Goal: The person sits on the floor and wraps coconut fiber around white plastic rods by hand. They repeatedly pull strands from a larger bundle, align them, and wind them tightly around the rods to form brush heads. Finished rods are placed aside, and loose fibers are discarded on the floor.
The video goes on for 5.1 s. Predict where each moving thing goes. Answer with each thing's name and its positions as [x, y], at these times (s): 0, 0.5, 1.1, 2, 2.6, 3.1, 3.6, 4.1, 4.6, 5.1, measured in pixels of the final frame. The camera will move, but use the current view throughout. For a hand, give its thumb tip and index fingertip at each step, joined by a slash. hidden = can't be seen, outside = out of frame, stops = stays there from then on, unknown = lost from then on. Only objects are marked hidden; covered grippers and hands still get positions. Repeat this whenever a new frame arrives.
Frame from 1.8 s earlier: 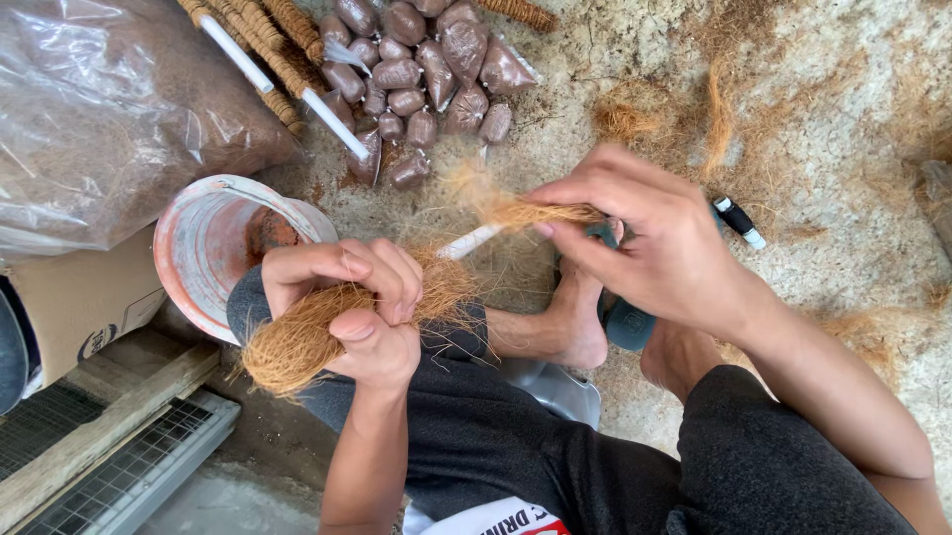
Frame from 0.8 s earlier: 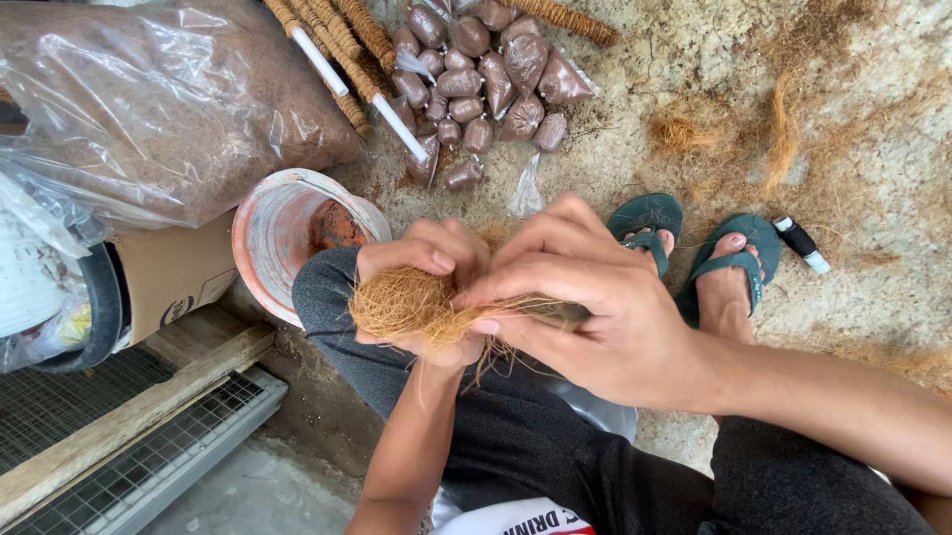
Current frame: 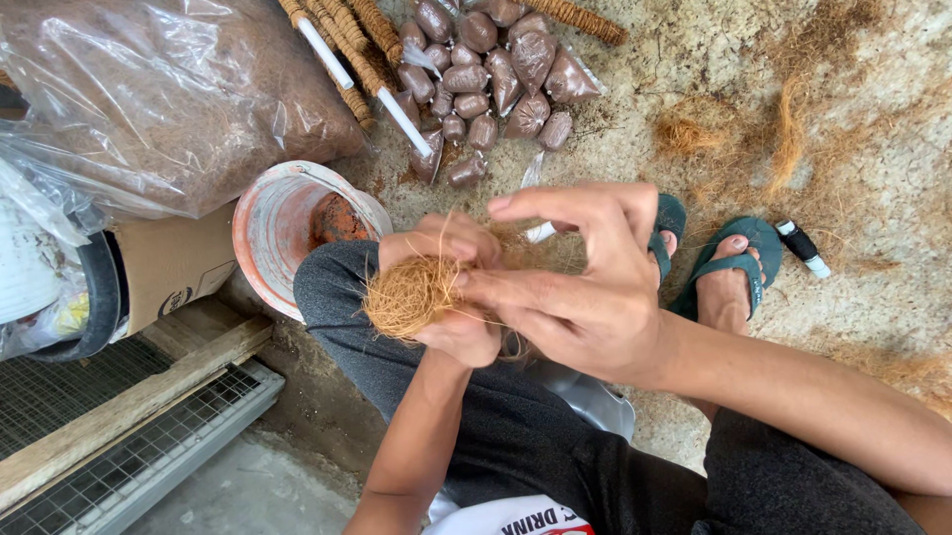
white plastic rod wrapped in coconut fiber: [431, 291] [450, 297] [449, 310] [455, 304] [440, 319] [440, 320] [420, 290] [384, 300] [402, 301] [406, 301]
small tuft of coconut fiber: hidden hidden hidden hidden hidden hidden [608, 142] [617, 223] stops
long tuft of coconut fiber: [787, 131] [787, 131] [787, 131] [787, 131] [787, 131] [787, 131] [787, 131] [787, 131] [843, 124] [706, 143]
left hand: [444, 334]/[450, 252] [467, 337]/[458, 274] [526, 301]/[499, 269] [447, 339]/[450, 276] [455, 342]/[446, 282] [446, 358]/[443, 283] [393, 293]/[375, 283] [328, 319]/[280, 275] [365, 320]/[377, 290] [375, 311]/[381, 295]
right hand: [478, 301]/[476, 281] [506, 291]/[504, 277] [489, 367]/[488, 346] [521, 268]/[527, 243] [494, 322]/[493, 305] [512, 323]/[525, 308] [637, 164]/[636, 166] [796, 126]/[832, 111] [830, 134]/[810, 118] [690, 165]/[670, 190]

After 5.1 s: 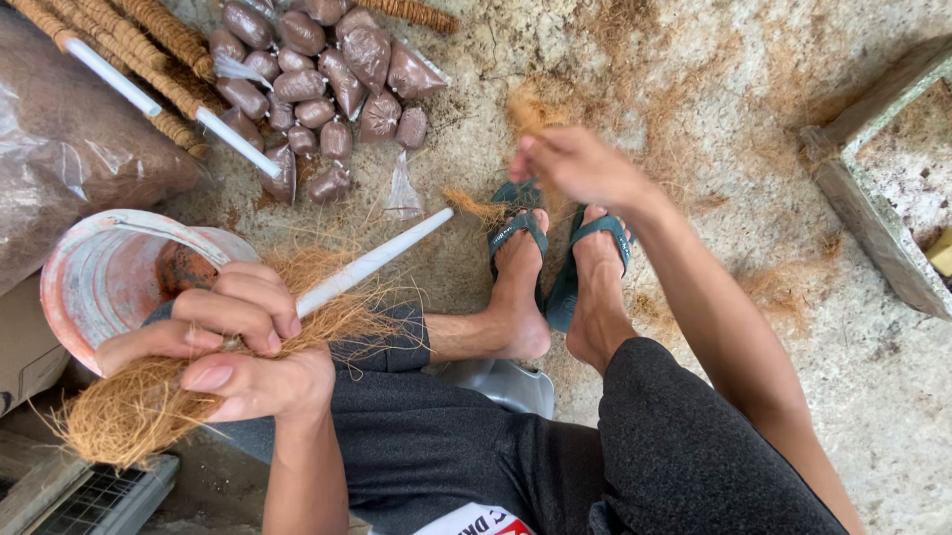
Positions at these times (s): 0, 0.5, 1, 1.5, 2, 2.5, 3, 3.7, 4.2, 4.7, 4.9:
white plastic rod wrapped in coconut fiber: [245, 334] [267, 333] [308, 294] [311, 286] [302, 286] [298, 288] [293, 294] [276, 283] [296, 290] [274, 294] [286, 297]
long tuft of coconut fiber: [531, 122] [449, 135] [353, 252] [253, 196] [246, 198] [433, 66] [398, 87] [529, 148] [392, 324] [346, 290] [333, 280]
left hand: [203, 355]/[216, 335] [246, 342]/[232, 325] [365, 273]/[321, 246] [349, 259]/[317, 240] [350, 248]/[303, 234] [342, 245]/[291, 251] [334, 250]/[284, 254] [319, 247]/[278, 253] [371, 388]/[297, 243] [412, 321]/[306, 233] [398, 279]/[330, 227]
right hand: [523, 144]/[513, 169] [445, 154]/[448, 159] [360, 287]/[358, 250] [388, 187]/[334, 159] [326, 234]/[293, 212] [426, 133]/[366, 123] [465, 104]/[390, 89] [546, 160]/[531, 108] [477, 298]/[363, 288] [403, 322]/[330, 304] [365, 300]/[277, 286]

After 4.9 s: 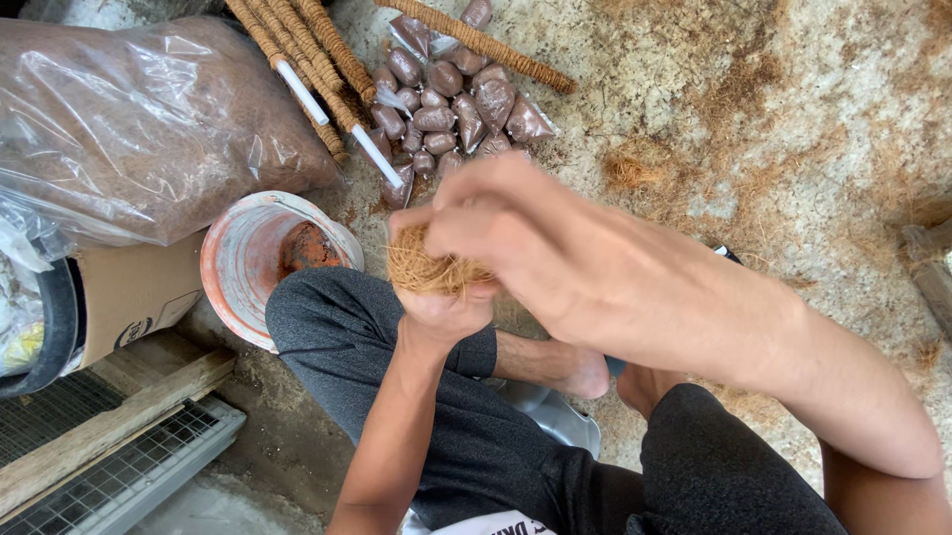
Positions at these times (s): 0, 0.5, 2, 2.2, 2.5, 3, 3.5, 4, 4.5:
white plastic rod wrapped in coconut fiber: [428, 263] [407, 253] [431, 246] [475, 251] [458, 253] [405, 238] [529, 230] [520, 239] [547, 244]
long tuft of coconut fiber: [475, 259] [451, 234] hidden hidden [497, 259] [652, 190] [712, 114] stops
left hand: [507, 273]/[461, 220] [449, 265]/[437, 217] [490, 251]/[476, 237] [531, 261]/[492, 228] [514, 263]/[485, 230] [403, 247]/[417, 217] [538, 225]/[544, 176] [529, 288]/[492, 238] [527, 260]/[523, 202]
right hand: [496, 275]/[454, 242] [464, 265]/[470, 247] [520, 223]/[508, 133] [494, 280]/[500, 209] [490, 274]/[512, 257] [708, 112]/[690, 117] [653, 175]/[662, 98] [531, 293]/[550, 216] [555, 270]/[564, 213]

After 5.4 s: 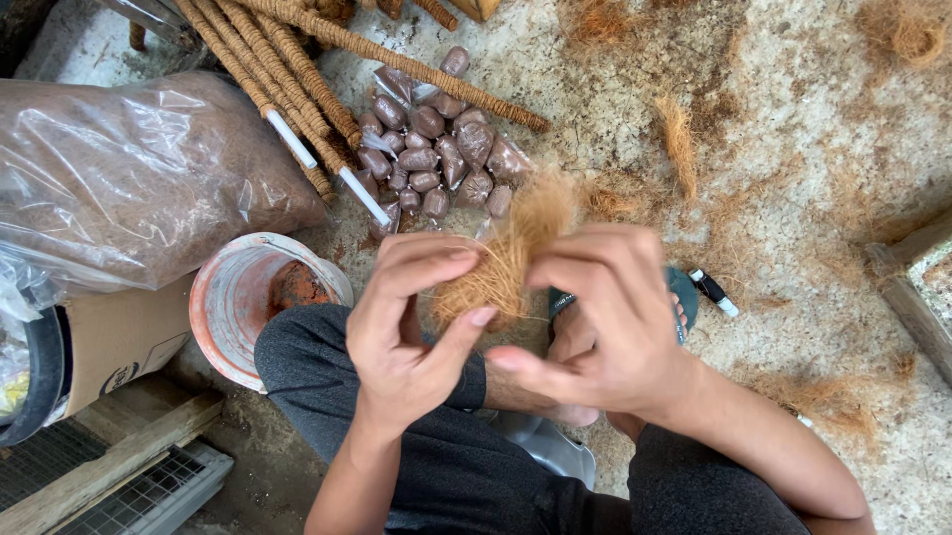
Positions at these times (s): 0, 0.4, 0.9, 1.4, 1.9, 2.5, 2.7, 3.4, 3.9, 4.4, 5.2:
white plastic rod wrapped in coconut fiber: [488, 282] [471, 283] [432, 272] [412, 313] [374, 340] [378, 391] [374, 385] [366, 349] [334, 332] [348, 330] [353, 351]
thin wisp of coconut fiber: hidden [579, 267] [664, 225] hidden hidden [689, 196] [596, 236] [457, 337] [518, 300] [479, 332] [467, 315]
left hand: [492, 302]/[458, 260] [476, 295]/[448, 248] [416, 279]/[396, 254] [416, 346]/[394, 283] [402, 343]/[393, 353] [425, 380]/[421, 378] [411, 379]/[427, 374] [357, 367]/[358, 320] [322, 359]/[331, 319] [339, 352]/[344, 318] [392, 354]/[351, 329]
right hand: [504, 333]/[542, 280] [588, 279]/[581, 253] [638, 279]/[622, 226] [480, 315]/[477, 291] [694, 170]/[667, 195] [679, 193]/[659, 220] [589, 235]/[592, 272] [451, 358]/[455, 324] [545, 306]/[545, 291] [482, 350]/[481, 320] [470, 333]/[459, 306]

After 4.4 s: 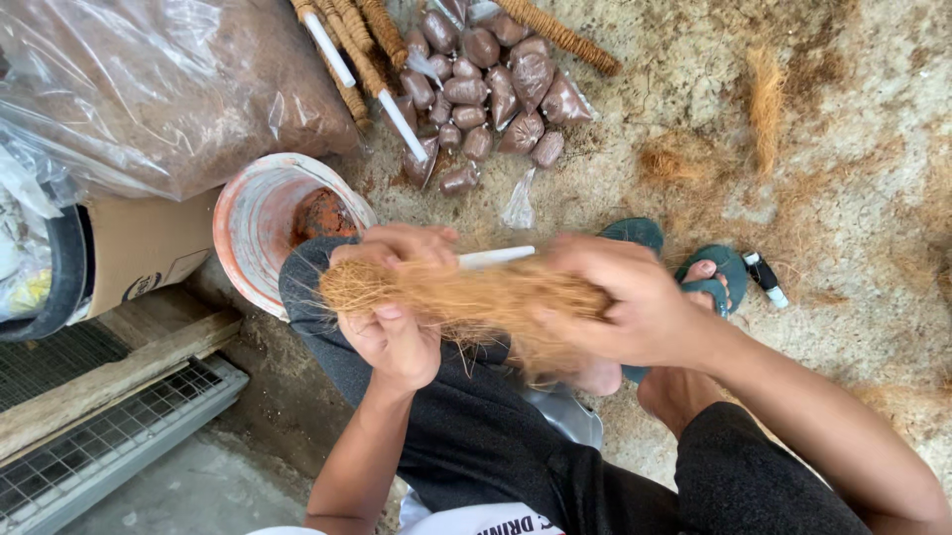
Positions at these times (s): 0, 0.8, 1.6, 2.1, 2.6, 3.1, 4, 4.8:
white plastic rod wrapped in coconut fiber: [402, 282] [405, 306] [416, 316] [413, 317] [414, 324] [419, 317] [413, 297] [412, 318]
thin wisp of coconut fiber: [543, 300] [533, 280] [632, 187] stops
left hand: [394, 308]/[397, 266] [451, 317]/[403, 281] [431, 344]/[427, 294] [439, 323]/[418, 283] [439, 335]/[433, 293] [451, 316]/[438, 287] [432, 325]/[419, 266] [457, 311]/[436, 288]
right hand: [540, 319]/[542, 286] [522, 297]/[513, 266] [467, 303]/[468, 279] [454, 317]/[467, 282] [460, 328]/[467, 302] [466, 340]/[489, 308] [561, 229]/[533, 202] [470, 320]/[483, 279]

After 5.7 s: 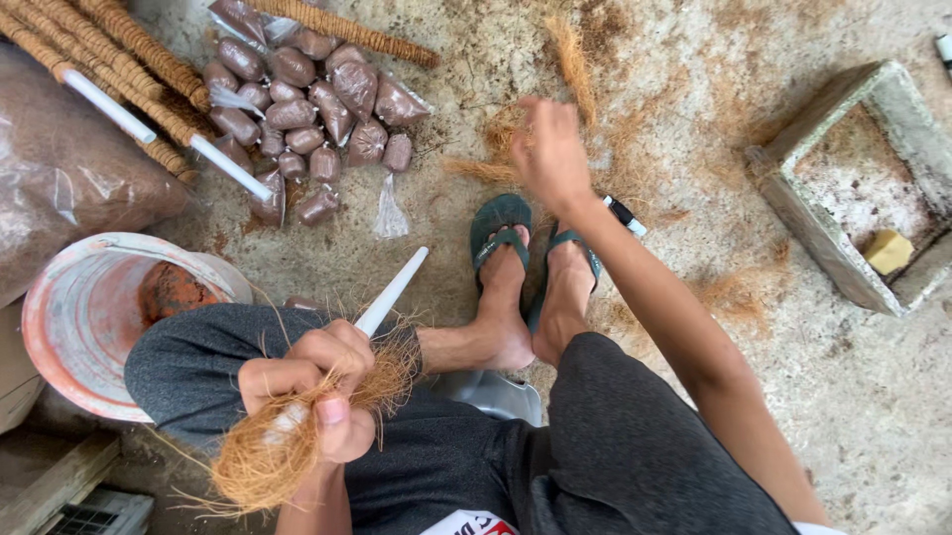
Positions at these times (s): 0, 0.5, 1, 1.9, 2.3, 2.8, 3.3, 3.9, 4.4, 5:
white plastic rod wrapped in coconut fiber: [320, 394] [415, 283] [447, 203] [610, 244] [659, 279] outside outside [899, 294] [685, 207] [691, 140]
large clear plastic bag of coconut fiber: [71, 171] [71, 171] [71, 171] hidden outside outside outside hidden hidden hidden
left hand: [345, 400]/[310, 384] [424, 290]/[388, 254] outside outside [534, 288]/[536, 278] [590, 129]/[588, 105] unknown
right hand: [514, 124]/[516, 87] [441, 296]/[386, 221] [447, 212]/[426, 200] [612, 249]/[594, 235] [647, 294]/[635, 263] outside outside [789, 287]/[792, 240] [649, 234]/[672, 190] [653, 211]/[722, 192]

